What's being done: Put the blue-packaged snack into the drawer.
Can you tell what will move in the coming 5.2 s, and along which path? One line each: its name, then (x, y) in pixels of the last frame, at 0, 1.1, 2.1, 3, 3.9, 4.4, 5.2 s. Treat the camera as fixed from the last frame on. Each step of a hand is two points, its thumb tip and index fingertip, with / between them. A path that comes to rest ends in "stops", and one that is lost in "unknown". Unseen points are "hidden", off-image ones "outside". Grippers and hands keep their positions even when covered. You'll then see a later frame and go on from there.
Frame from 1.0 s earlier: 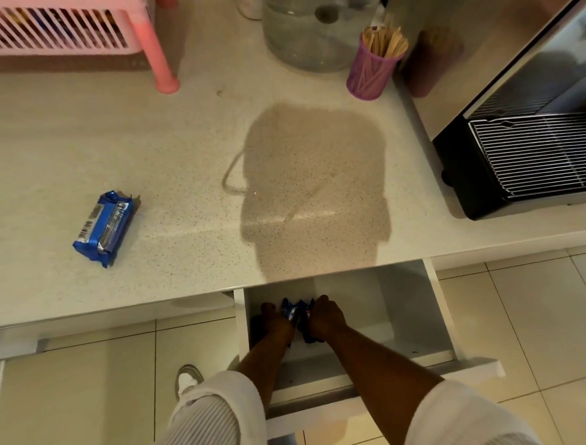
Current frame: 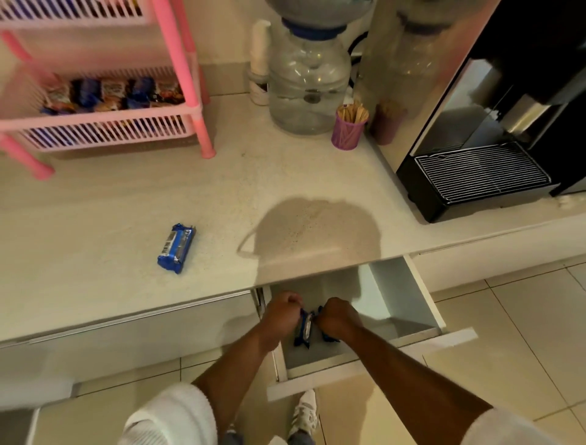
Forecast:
blue snack packet: (177, 248) (159, 247) (306, 300) (342, 313) (310, 335) stops
blue snack packet: (324, 326) hidden (311, 319) stops
white drawer: (357, 321) (357, 321) (357, 321) (357, 321) (357, 321) (343, 320) (338, 300)
left hand: (297, 307)/(306, 303) (148, 262)/(142, 237) (250, 248)/(240, 224) (251, 248)/(241, 227) (267, 273)/(262, 257) (330, 390)/(326, 361) (306, 335)/(293, 285)
right hand: (314, 316)/(325, 322) (159, 247)/(199, 234) (315, 313)/(323, 301) (347, 333)/(353, 319) (342, 345)/(344, 331) (356, 370)/(355, 355) (343, 323)/(348, 301)

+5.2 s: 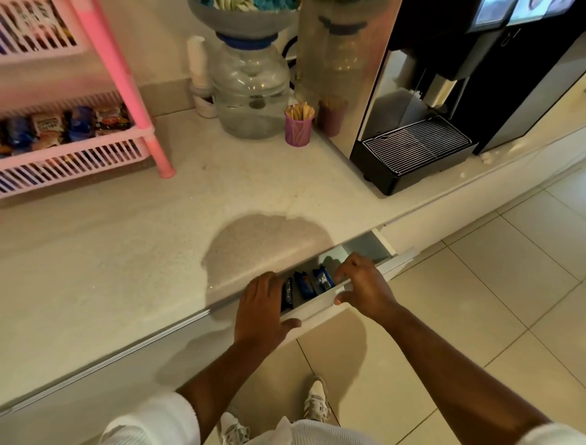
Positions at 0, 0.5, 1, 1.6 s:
white drawer: (325, 283) (319, 276) (312, 279) (312, 279)
left hand: (304, 319)/(282, 278) (262, 294)/(266, 263) (241, 289)/(265, 258) (254, 288)/(258, 259)
right hand: (335, 300)/(335, 279) (316, 266)/(311, 243) (319, 259)/(313, 245) (307, 268)/(309, 248)

